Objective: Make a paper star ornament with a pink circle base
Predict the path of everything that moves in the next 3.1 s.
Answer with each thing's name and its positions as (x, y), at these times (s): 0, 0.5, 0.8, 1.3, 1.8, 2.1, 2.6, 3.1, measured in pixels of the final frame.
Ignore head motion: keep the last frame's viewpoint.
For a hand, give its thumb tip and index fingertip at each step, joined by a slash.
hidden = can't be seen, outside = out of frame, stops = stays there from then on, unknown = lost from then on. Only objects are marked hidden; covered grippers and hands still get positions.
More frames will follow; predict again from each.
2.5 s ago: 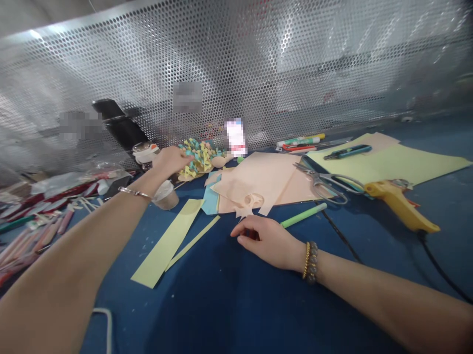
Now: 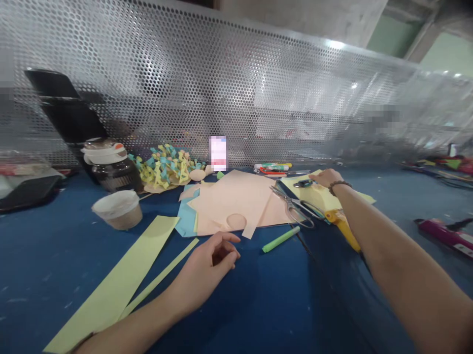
pink paper sheet with traced circles: (236, 199) (236, 199) (236, 199) (236, 199) (242, 202) (238, 218) (222, 210) (211, 221)
small pointed pink paper scrap: hidden (341, 186) (351, 194) (377, 218) stops
left hand: (237, 253)/(240, 244) (237, 253)/(240, 247) (241, 260)/(245, 257) (232, 265)/(242, 260) (181, 208)/(218, 218) (225, 243)/(227, 226) (206, 226)/(200, 216) (218, 239)/(221, 234)

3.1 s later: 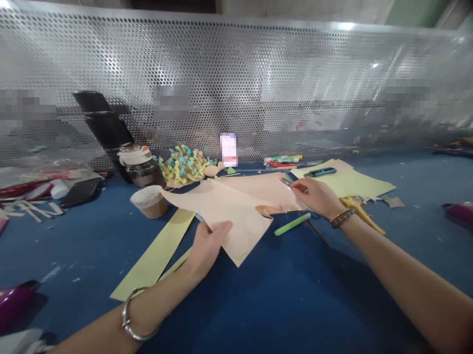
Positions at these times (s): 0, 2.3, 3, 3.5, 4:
pink paper sheet with traced circles: (225, 211) (210, 245) (219, 218) stops
small pink paper offcut: hidden (204, 187) (293, 194) (377, 201) hidden
left hand: (233, 221)/(235, 218) (259, 276)/(245, 281) (242, 239)/(240, 253) (241, 235)/(238, 250) (239, 230)/(236, 246)
right hand: (289, 189)/(291, 189) (202, 188)/(203, 183) unknown

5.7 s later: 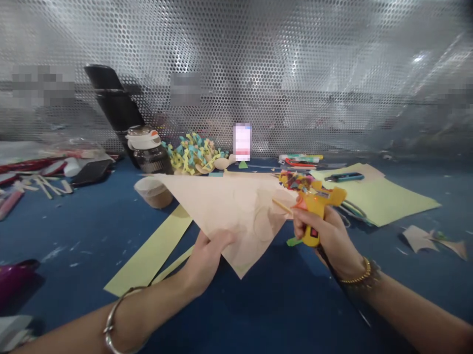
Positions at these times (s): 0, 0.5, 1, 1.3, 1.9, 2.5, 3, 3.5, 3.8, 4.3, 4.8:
pink paper sheet with traced circles: (233, 208) (212, 194) (214, 199) (216, 199) (221, 205) (250, 217) (260, 221) (260, 206) (267, 204) (252, 209) (212, 185)
large metal scissors: (324, 203) (324, 203) (324, 203) (331, 195) (330, 170) (339, 189) (359, 184) (377, 194) (387, 198) (383, 197) (352, 185)
yellow hot glue gun: (315, 205) (362, 176) (346, 202) (352, 207) (387, 233) stops
left hand: (231, 231)/(232, 225) (221, 223)/(218, 223) (223, 222)/(222, 228) (223, 223)/(220, 233) (227, 225)/(226, 234) (236, 237)/(239, 239) (238, 220)/(244, 210) (257, 245)/(249, 220) (263, 267)/(253, 218) (250, 226)/(253, 243) (231, 210)/(238, 213)
right hand: (294, 208)/(302, 227) (351, 185)/(353, 175) (334, 201)/(336, 197) (319, 190)/(316, 188) (300, 183)/(297, 178) (314, 188)/(306, 200) (308, 195)/(318, 205) (315, 195)/(316, 200) (325, 194)/(325, 203) (306, 203)/(309, 205) (307, 209)/(310, 198)

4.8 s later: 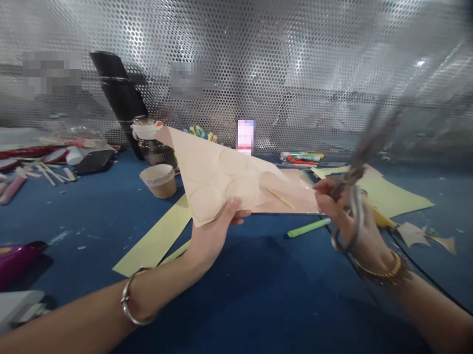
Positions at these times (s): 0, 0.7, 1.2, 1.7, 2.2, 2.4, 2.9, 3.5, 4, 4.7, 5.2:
pink paper sheet with traced circles: (218, 175) (194, 170) (207, 189) (207, 193) (206, 195) (207, 194) (204, 193) (201, 189) (201, 183) (189, 199) (197, 208)
large metal scissors: (355, 175) (279, 224) (277, 231) (279, 231) (279, 232) (280, 232) (280, 232) (280, 230) (278, 229) (272, 242) (272, 244)
left hand: (237, 199)/(242, 204) (218, 175)/(225, 175) (239, 200)/(246, 202) (240, 202)/(248, 216) (244, 205)/(250, 213) (242, 205)/(248, 213) (239, 205)/(243, 215) (229, 208)/(233, 226) (228, 198)/(231, 207) (220, 212)/(221, 209) (226, 223)/(230, 214)
right hand: (310, 199)/(313, 190) (289, 247)/(270, 257) (282, 250)/(270, 270) (281, 252)/(279, 285) (280, 255)/(278, 285) (280, 255)/(281, 285) (277, 253)/(282, 282) (276, 253)/(288, 269) (275, 252)/(286, 266) (274, 268)/(285, 286) (280, 268)/(282, 300)

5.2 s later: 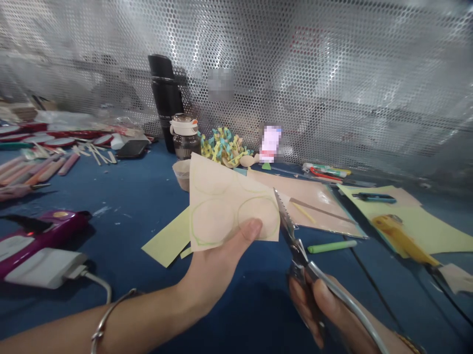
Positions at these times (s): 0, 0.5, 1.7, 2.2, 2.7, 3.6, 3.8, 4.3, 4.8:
pink paper sheet with traced circles: (229, 205) (231, 206) (230, 202) (227, 200) (225, 197) stops
right hand: (312, 281)/(305, 314) (312, 282)/(303, 311) (304, 282)/(305, 305) (301, 282)/(309, 305) (299, 284)/(307, 302) (299, 283)/(312, 299) (296, 286)/(313, 300) (296, 281)/(322, 296) (299, 285)/(326, 300)

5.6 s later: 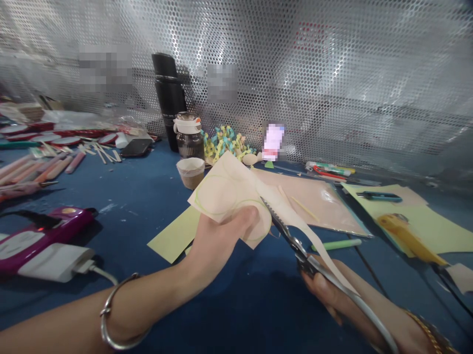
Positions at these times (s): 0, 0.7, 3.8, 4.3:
pink paper sheet with traced circles: (234, 195) (235, 195) (244, 191) (245, 195)
large metal scissors: (299, 252) (299, 252) (314, 246) (307, 256)
left hand: (253, 206)/(258, 192) (258, 208)/(259, 188) (253, 201)/(251, 199) (262, 210)/(262, 204)
right hand: (308, 274)/(321, 297) (308, 277)/(320, 297) (346, 271)/(323, 305) (334, 279)/(316, 306)

